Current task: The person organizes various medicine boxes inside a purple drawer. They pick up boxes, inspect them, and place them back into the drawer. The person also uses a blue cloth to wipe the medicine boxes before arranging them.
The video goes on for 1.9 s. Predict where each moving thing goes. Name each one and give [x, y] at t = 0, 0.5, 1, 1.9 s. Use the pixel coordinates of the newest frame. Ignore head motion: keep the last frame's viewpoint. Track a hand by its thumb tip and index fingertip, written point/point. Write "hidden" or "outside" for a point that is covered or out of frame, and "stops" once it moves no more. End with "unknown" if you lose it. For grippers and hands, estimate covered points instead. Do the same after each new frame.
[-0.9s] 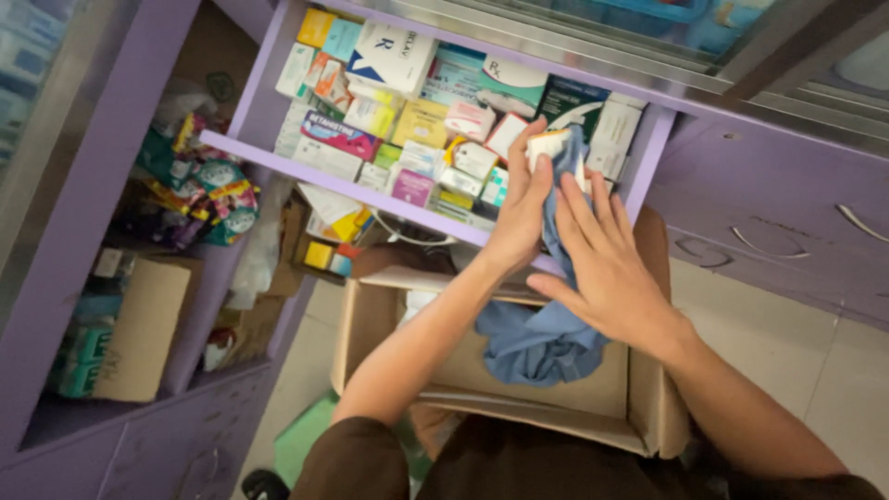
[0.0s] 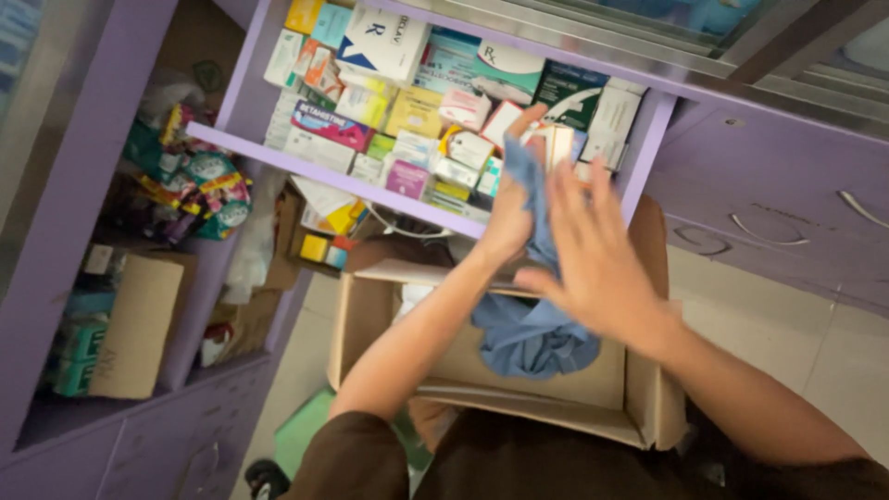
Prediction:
white and orange medicine box: [556, 153] [560, 154] [525, 178] [531, 198]
left hand: [535, 146]/[541, 116] [541, 152]/[558, 136] [523, 147]/[532, 129] [526, 149]/[542, 132]
right hand: [518, 271]/[565, 171] [512, 276]/[547, 175] [516, 292]/[534, 199] [526, 282]/[537, 190]

